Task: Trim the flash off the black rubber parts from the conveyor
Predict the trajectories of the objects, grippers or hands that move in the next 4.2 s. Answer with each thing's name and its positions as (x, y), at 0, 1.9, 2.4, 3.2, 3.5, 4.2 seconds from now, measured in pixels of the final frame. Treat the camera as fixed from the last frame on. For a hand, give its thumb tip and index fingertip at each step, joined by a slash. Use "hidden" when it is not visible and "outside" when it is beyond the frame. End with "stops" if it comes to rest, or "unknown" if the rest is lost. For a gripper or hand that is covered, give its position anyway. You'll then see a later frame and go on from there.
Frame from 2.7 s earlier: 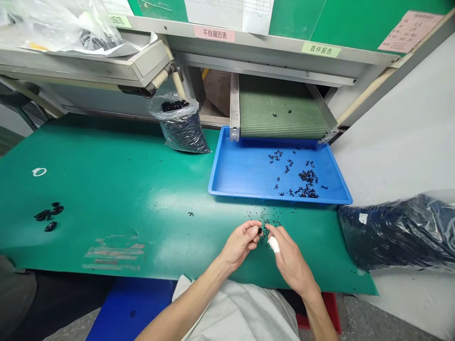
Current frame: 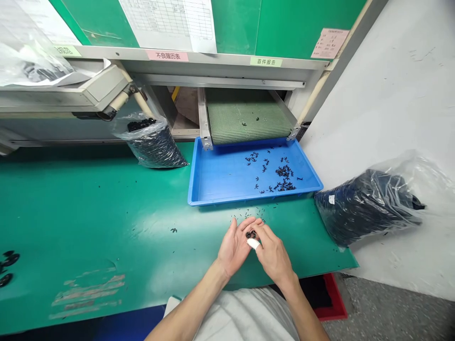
left hand: (236, 217)/(254, 217) (167, 132)/(175, 137) (139, 114)/(146, 117) (187, 222)/(190, 220) (242, 221)/(246, 220) (240, 221)/(244, 223)

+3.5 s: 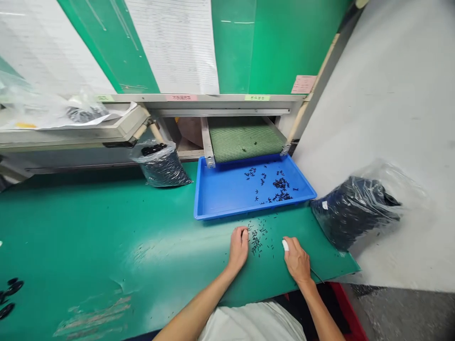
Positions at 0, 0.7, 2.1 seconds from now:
left hand: (246, 231)/(249, 231) (244, 231)/(248, 233) (258, 145)/(259, 145)
right hand: (290, 247)/(284, 238) (290, 248)/(283, 239) (301, 232)/(292, 225)

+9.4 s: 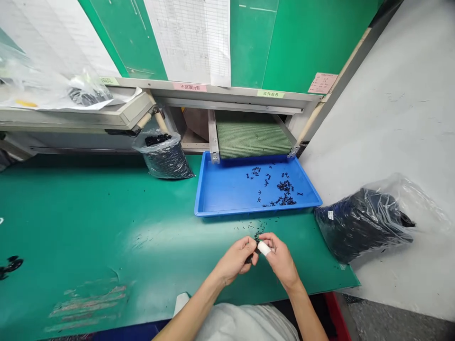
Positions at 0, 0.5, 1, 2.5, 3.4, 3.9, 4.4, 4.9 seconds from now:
large oval black rubber part: (252, 254) (247, 257) (242, 247) (255, 258) (256, 256) (259, 252) (254, 251) (252, 250)
left hand: (259, 241)/(254, 250) (252, 240)/(250, 251) (247, 236)/(248, 234) (262, 247)/(259, 250) (265, 246)/(259, 255) (265, 241)/(263, 251) (256, 236)/(258, 249) (252, 234)/(261, 247)
right hand: (262, 246)/(258, 241) (257, 249)/(251, 244) (266, 242)/(260, 239) (265, 250)/(259, 243) (268, 255)/(258, 243) (271, 242)/(265, 238) (261, 243)/(257, 239) (260, 253)/(252, 248)

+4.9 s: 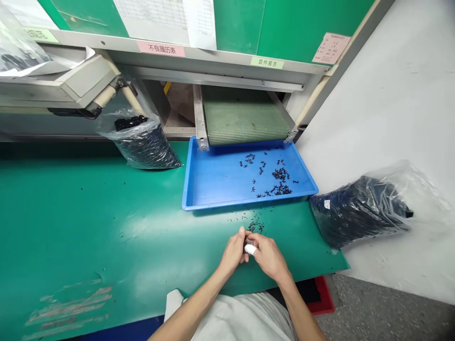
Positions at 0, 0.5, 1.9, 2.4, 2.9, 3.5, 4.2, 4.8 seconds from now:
large oval black rubber part: (246, 243) (254, 244) (332, 234) outside hidden hidden hidden hidden
round black rubber disc: hidden hidden hidden (246, 244) (246, 242) (245, 244) (250, 247) (256, 241)
left hand: (246, 228)/(256, 239) (254, 233)/(257, 237) (251, 228)/(254, 231) (248, 225)/(250, 224) (239, 220)/(249, 218) (243, 223)/(251, 222) (237, 219)/(249, 219) (231, 218)/(241, 220)
right hand: (255, 247)/(246, 242) (259, 251)/(250, 244) (339, 230)/(335, 227) outside (350, 220)/(348, 206) (249, 247)/(246, 245) (241, 244)/(242, 245) (250, 236)/(248, 243)

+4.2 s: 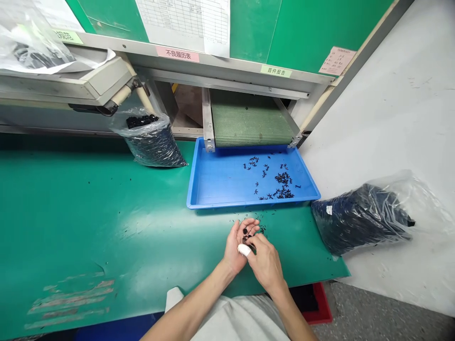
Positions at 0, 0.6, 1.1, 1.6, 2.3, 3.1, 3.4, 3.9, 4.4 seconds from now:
round black rubber disc: (252, 248) (258, 242) (261, 234) (257, 245) (259, 247) (253, 236) (256, 237) (268, 242) hidden
small black rubber caps: (245, 233) (241, 232) (239, 237) hidden hidden (246, 246) (248, 247) (252, 244) (256, 241)
thin metal trimming tool: hidden hidden hidden hidden (272, 274) hidden hidden hidden outside
left hand: (240, 220)/(252, 220) (234, 218)/(244, 221) (242, 222)/(245, 225) (257, 242)/(254, 246) (260, 242)/(262, 239) (240, 227)/(252, 229) (249, 234)/(255, 231) (264, 242)/(261, 240) (250, 224)/(258, 221)
right hand: (244, 245)/(244, 246) (253, 237)/(250, 244) (270, 240)/(258, 230) (261, 253)/(257, 244) (265, 244)/(260, 243) (261, 245)/(254, 234) (262, 242)/(254, 237) (281, 252)/(273, 244) outside

